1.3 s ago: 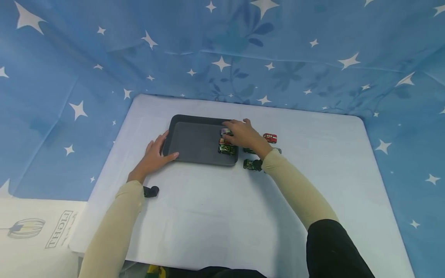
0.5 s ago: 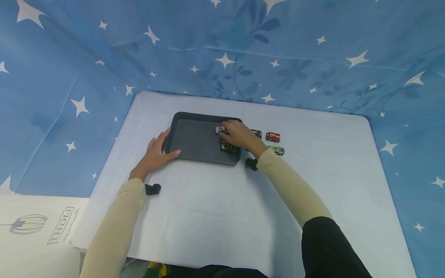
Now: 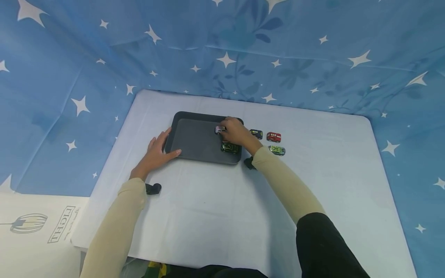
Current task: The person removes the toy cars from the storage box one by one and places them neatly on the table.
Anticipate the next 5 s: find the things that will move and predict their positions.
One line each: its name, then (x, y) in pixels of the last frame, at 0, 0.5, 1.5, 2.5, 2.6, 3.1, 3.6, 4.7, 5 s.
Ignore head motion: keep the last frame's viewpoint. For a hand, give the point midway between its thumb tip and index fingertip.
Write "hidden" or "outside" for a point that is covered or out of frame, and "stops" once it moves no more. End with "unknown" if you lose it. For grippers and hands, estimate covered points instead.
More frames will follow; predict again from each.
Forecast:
white toy car: (222, 130) (221, 130) (222, 129) (235, 121) (238, 121) (255, 123) (272, 125) (297, 141) (298, 143)
right hand: (222, 129) (224, 129) (225, 128) (237, 121) (240, 121) (258, 122) (276, 125) (301, 140) (301, 144)

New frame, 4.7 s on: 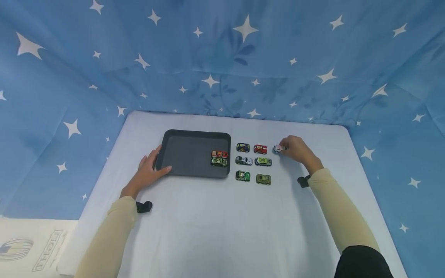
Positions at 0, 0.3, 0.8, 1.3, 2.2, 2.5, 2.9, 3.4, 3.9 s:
right hand: (284, 149) (285, 153) (284, 154) (285, 154) (278, 140) (265, 137) (245, 135) (223, 137) (217, 146)

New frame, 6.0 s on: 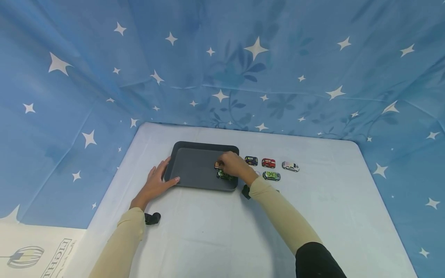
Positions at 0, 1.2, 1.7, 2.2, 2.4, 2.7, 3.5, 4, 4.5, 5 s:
orange toy car: (220, 165) (221, 162) (228, 156) (235, 154) (240, 154) (252, 155) (280, 158) (290, 163) (297, 171) (296, 176)
right hand: (221, 166) (223, 163) (230, 159) (236, 158) (241, 159) (253, 160) (281, 162) (291, 167) (298, 174) (296, 179)

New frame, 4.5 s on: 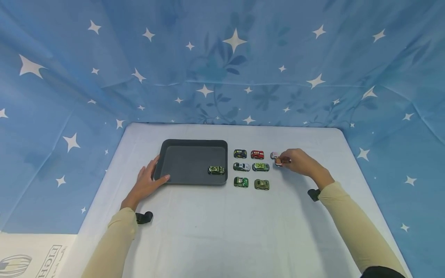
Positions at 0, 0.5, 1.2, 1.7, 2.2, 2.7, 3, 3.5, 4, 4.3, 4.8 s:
right hand: (285, 164) (284, 169) (282, 170) (281, 164) (273, 159) (256, 155) (246, 152) (230, 151) (217, 162) (215, 166) (215, 168)

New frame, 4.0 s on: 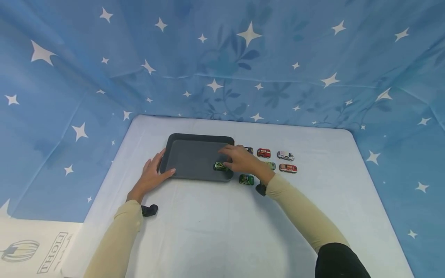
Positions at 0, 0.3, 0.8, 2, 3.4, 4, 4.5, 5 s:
green and black toy car: (222, 166) (221, 165) (216, 165) (212, 164) (213, 161) (216, 156) (219, 154) (223, 153)
right hand: (224, 159) (221, 163) (221, 165) (215, 166) (216, 161) (219, 158) (222, 156) (225, 156)

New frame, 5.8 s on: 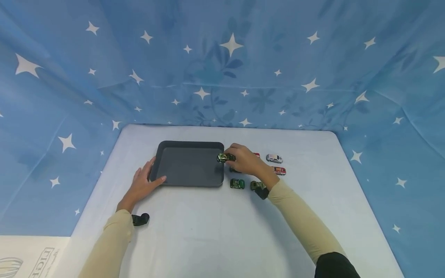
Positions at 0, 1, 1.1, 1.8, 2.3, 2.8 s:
green and black toy car: (225, 158) (254, 164) (256, 164) (276, 171) (281, 178) (280, 183)
right hand: (227, 160) (255, 165) (259, 165) (278, 173) (284, 179) (282, 184)

